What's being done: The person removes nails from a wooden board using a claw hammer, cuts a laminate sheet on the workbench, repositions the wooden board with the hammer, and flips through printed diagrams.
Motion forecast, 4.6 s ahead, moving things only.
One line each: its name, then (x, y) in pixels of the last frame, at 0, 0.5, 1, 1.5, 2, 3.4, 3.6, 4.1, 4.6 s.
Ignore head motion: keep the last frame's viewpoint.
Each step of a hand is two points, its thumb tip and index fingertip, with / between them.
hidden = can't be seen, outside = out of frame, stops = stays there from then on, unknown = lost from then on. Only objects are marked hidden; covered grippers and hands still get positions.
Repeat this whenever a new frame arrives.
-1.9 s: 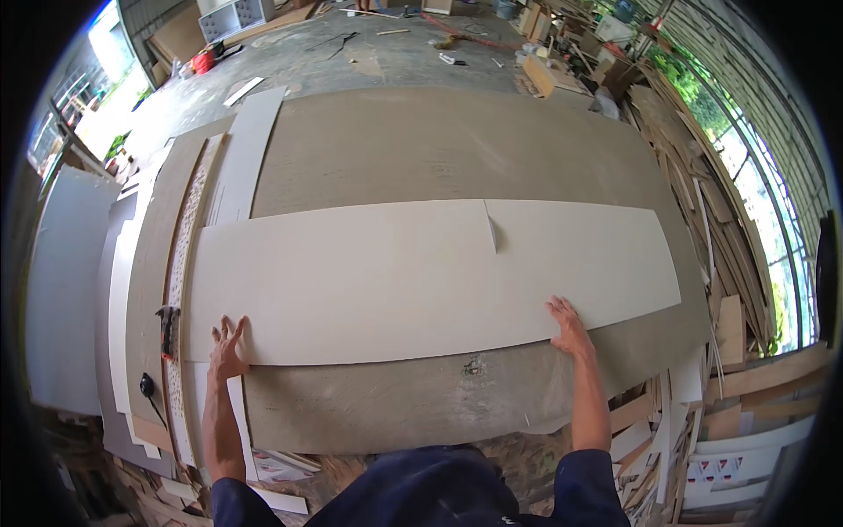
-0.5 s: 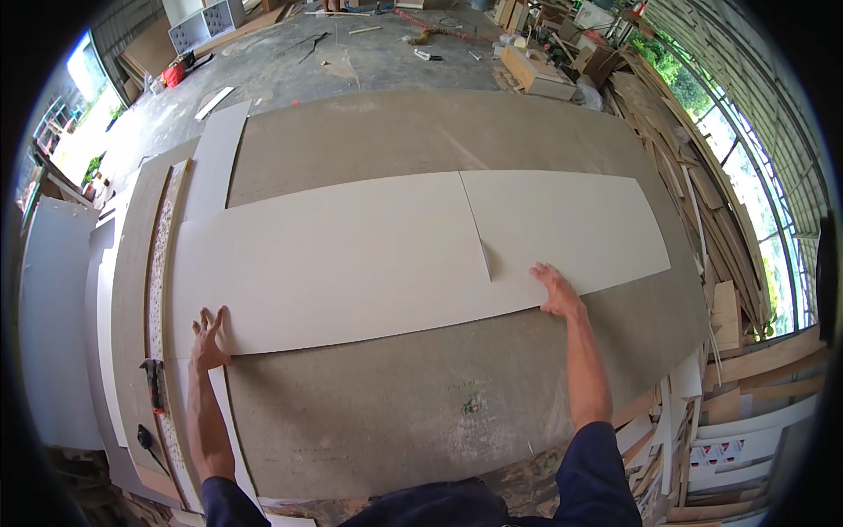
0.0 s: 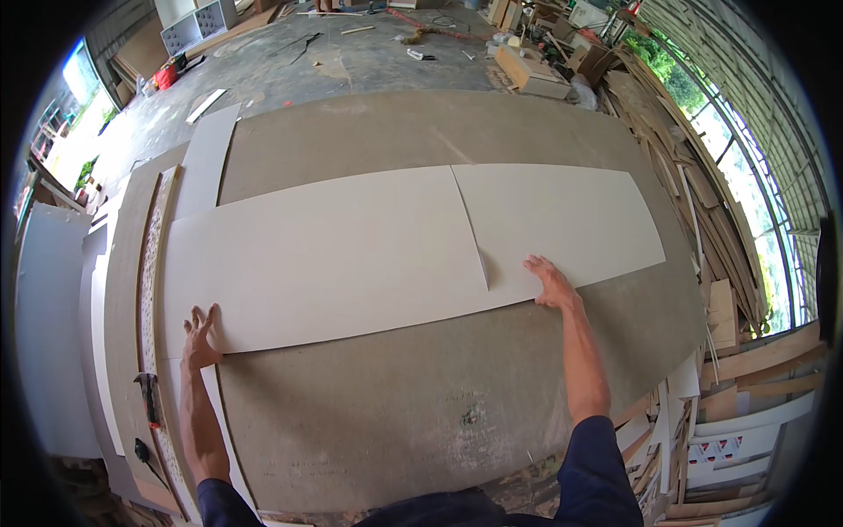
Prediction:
long cream laminate sheet: (323, 260) (320, 241) (317, 230) (345, 215) (265, 173) outside outside outside (737, 431)
short cream laminate sheet: (564, 228) (561, 215) (565, 208) (621, 209) (635, 264) (616, 340) stops
left hand: (219, 362)/(211, 304) (213, 340)/(208, 284) (206, 330)/(204, 277) (156, 290)/(154, 266) unknown
right hand: (540, 301)/(525, 262) (537, 281)/(522, 244) (543, 270)/(531, 234) (653, 281)/(649, 257) (672, 366)/(679, 345) (670, 405)/(668, 404) (694, 383)/(688, 382) (702, 347)/(693, 354) (704, 346)/(695, 349)

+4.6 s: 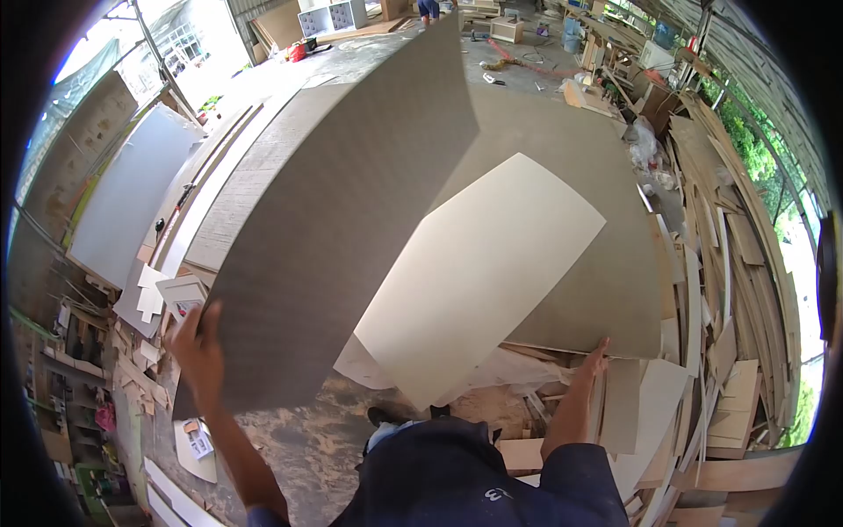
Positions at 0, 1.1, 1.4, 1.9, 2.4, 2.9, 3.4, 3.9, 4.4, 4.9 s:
long cream laminate sheet: (336, 231) (390, 206) (424, 271) (447, 306) (461, 295) (450, 291) (366, 296) (238, 288) (150, 348) (143, 399)
short cream laminate sheet: (474, 274) (469, 284) (510, 296) (467, 393) (505, 366) (542, 329) hidden hidden hidden (121, 428)
left hand: (213, 303)/(208, 320) (349, 192)/(335, 210) (391, 354)/(393, 344) (394, 410)/(361, 393) (368, 414)/(355, 396) (334, 428)/(322, 403) (220, 470)/(212, 445) (162, 457)/(164, 450) (124, 452)/(125, 453) (107, 440)/(108, 445)
right hand: (606, 334)/(603, 346) (467, 358)/(467, 355) (466, 361)/(466, 356) (488, 363)/(478, 354) (477, 381)/(464, 372) (524, 336)/(509, 328) (375, 373)/(377, 356) (158, 377)/(160, 360) (104, 355)/(105, 350) (103, 364)/(105, 364)

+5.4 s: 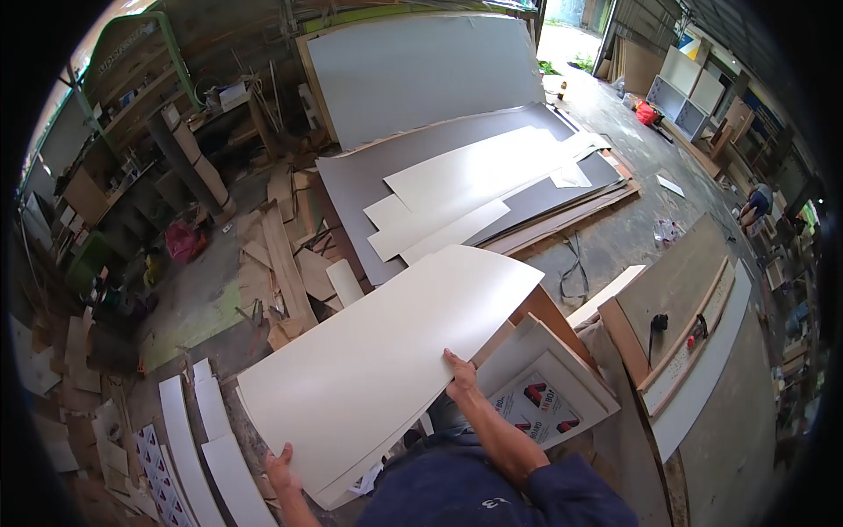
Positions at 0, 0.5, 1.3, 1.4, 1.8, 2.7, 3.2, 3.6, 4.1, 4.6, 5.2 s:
long cream laminate sheet: (382, 362) (415, 279) (478, 198) stops
short cream laminate sheet: (356, 477) (411, 297) (468, 200) (468, 200) hidden hidden hidden hidden hidden hidden hidden
narrow white laminate strip: (711, 369) (711, 369) (711, 369) (711, 369) (711, 369) (711, 369) (711, 369) (711, 369) (713, 357) (725, 373) (744, 468)
long wooden board with crosspiece: (694, 343) (694, 343) (694, 343) (694, 343) (694, 343) (694, 343) (694, 343) (694, 343) (702, 324) (706, 324) (709, 316)
left hand: (290, 445)/(280, 433) (368, 253)/(359, 250) (412, 207)/(401, 210) (413, 222)/(406, 223) (416, 281)/(414, 281) (435, 308)/(433, 309) (605, 396)/(605, 394) (670, 413)/(673, 409) (683, 418)/(689, 399) (688, 412)/(695, 394) (681, 413)/(684, 404)
right hand: (446, 349)/(442, 349) (476, 227)/(472, 227) (484, 244)/(483, 247) (484, 269)/(482, 272) (465, 266)/(464, 270) (480, 433)/(479, 434) (509, 511)/(506, 509) (631, 482)/(630, 482) (689, 433)/(695, 433) (721, 449)/(717, 451) outside

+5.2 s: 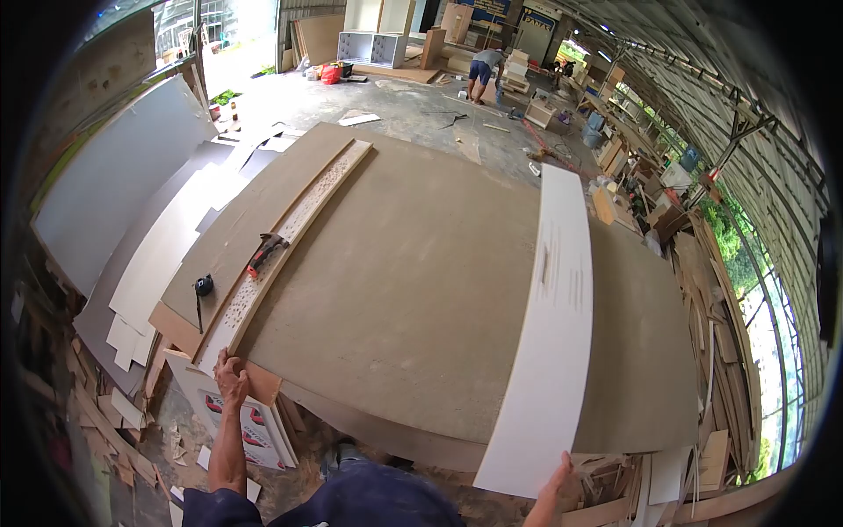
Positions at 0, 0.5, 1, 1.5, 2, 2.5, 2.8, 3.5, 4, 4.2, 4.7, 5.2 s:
narrow white laminate strip: (556, 323) (608, 363) (610, 355) stops
long wooden board with crosspiece: (290, 231) (286, 235) (285, 239) (287, 229) (287, 233) (286, 235) (288, 235) (291, 232) (281, 246) (279, 250) (283, 243) (326, 264)
claw hammer with red and black handle: (263, 253) (263, 253) (263, 253) (263, 253) (263, 254) (266, 264) (281, 335) (282, 375) (281, 385) (275, 382) (260, 371) (280, 389)
left hand: (241, 373)/(238, 362) (254, 377)/(242, 363) (234, 360)/(224, 348) (228, 340)/(209, 312) (226, 337)/(211, 310) (229, 336)/(213, 309) (232, 335)/(217, 308) (236, 338)/(219, 310) (229, 342)/(212, 315) (227, 341)/(211, 313) (228, 339)/(220, 320) (268, 360)/(267, 346)
right hand: (564, 452)/(560, 452) (585, 472)/(584, 474) (493, 398)/(498, 395) (253, 265)/(262, 245) (252, 248)/(272, 236) (249, 263)/(262, 265) (265, 339)/(280, 338) (259, 377)/(279, 377) (259, 387)/(268, 389) (252, 384)/(261, 388) (234, 373)/(246, 372) (249, 388)/(264, 390)

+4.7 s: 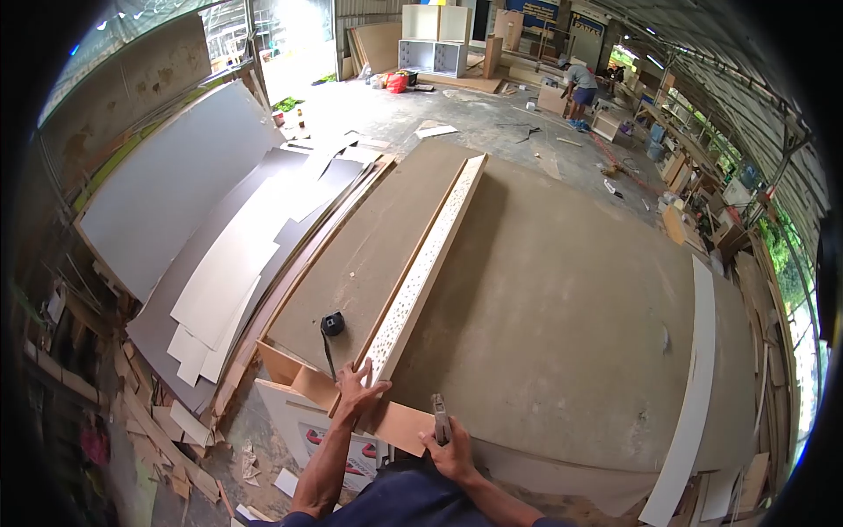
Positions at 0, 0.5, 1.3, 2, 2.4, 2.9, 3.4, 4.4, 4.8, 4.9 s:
long wooden board with crosspiece: (421, 270) (482, 297) (528, 316) (526, 304) (521, 311) (525, 307) (525, 305) (520, 302) (510, 307) (514, 310)
claw hammer with red and black handle: (443, 424) (505, 451) (552, 423) (523, 429) (524, 422) (502, 410) (514, 404) (511, 394) (504, 371) (487, 354)
left hand: (390, 387)/(368, 361) (455, 413)/(438, 393) (501, 422)/(499, 402) (495, 425)/(501, 407) (493, 429)/(493, 409) (492, 426)/(496, 402) (492, 424)/(497, 399) (470, 427)/(470, 398) (424, 464)/(431, 428) (422, 472)/(428, 433)
right hand: (421, 432)/(437, 430) (486, 458)/(507, 458) (553, 421)/(550, 425) (527, 411)/(517, 417) (529, 410)/(521, 417) (523, 399)/(515, 409) (527, 397)/(518, 405) (525, 387)/(517, 393) (516, 362)/(505, 365) (506, 350)/(497, 356)

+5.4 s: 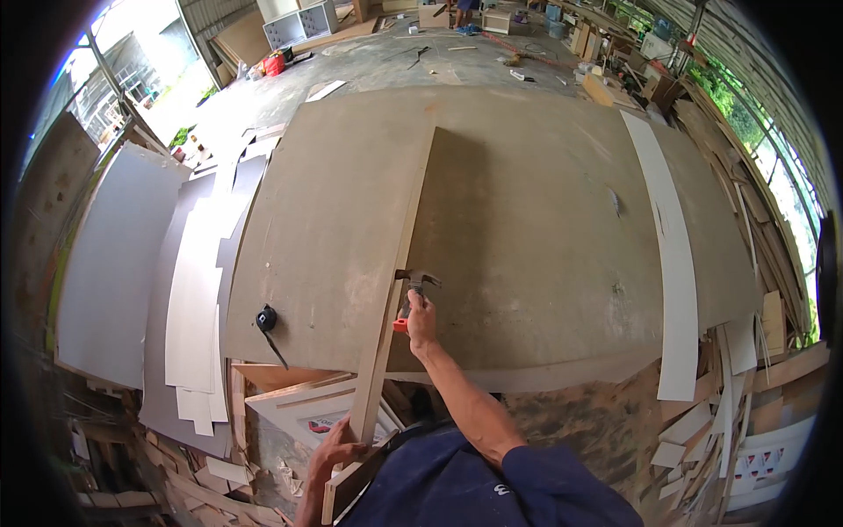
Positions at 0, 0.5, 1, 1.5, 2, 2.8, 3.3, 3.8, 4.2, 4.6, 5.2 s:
long wooden board with crosspiece: (400, 250) (406, 272) (408, 286) (410, 289) (408, 288) (390, 283) (384, 277) (394, 243) (423, 232) (444, 240) (408, 226)
claw hammer with red and black handle: (411, 298) (450, 296) (452, 249) (474, 253) (455, 258) (437, 243) (426, 237) (442, 287) (527, 309) (548, 318) (521, 318)
left hand: (368, 451)/(359, 410) (344, 489)/(342, 455) (321, 503)/(325, 480) (313, 497)/(315, 478) (309, 500)/(313, 479) (299, 493)/(300, 479) (306, 491)/(306, 481) (364, 421)/(358, 377) (433, 377)/(411, 331) (455, 364)/(417, 331) (423, 341)/(385, 319)
right hand: (418, 291)/(413, 302) (454, 286)/(445, 297) (462, 239)/(454, 249) (481, 245)/(465, 251) (466, 248)/(454, 258) (445, 236)/(436, 246) (431, 227)/(428, 240) (440, 283)/(439, 293) (525, 306)/(523, 311) (544, 328)/(550, 330) (512, 339)/(527, 332)

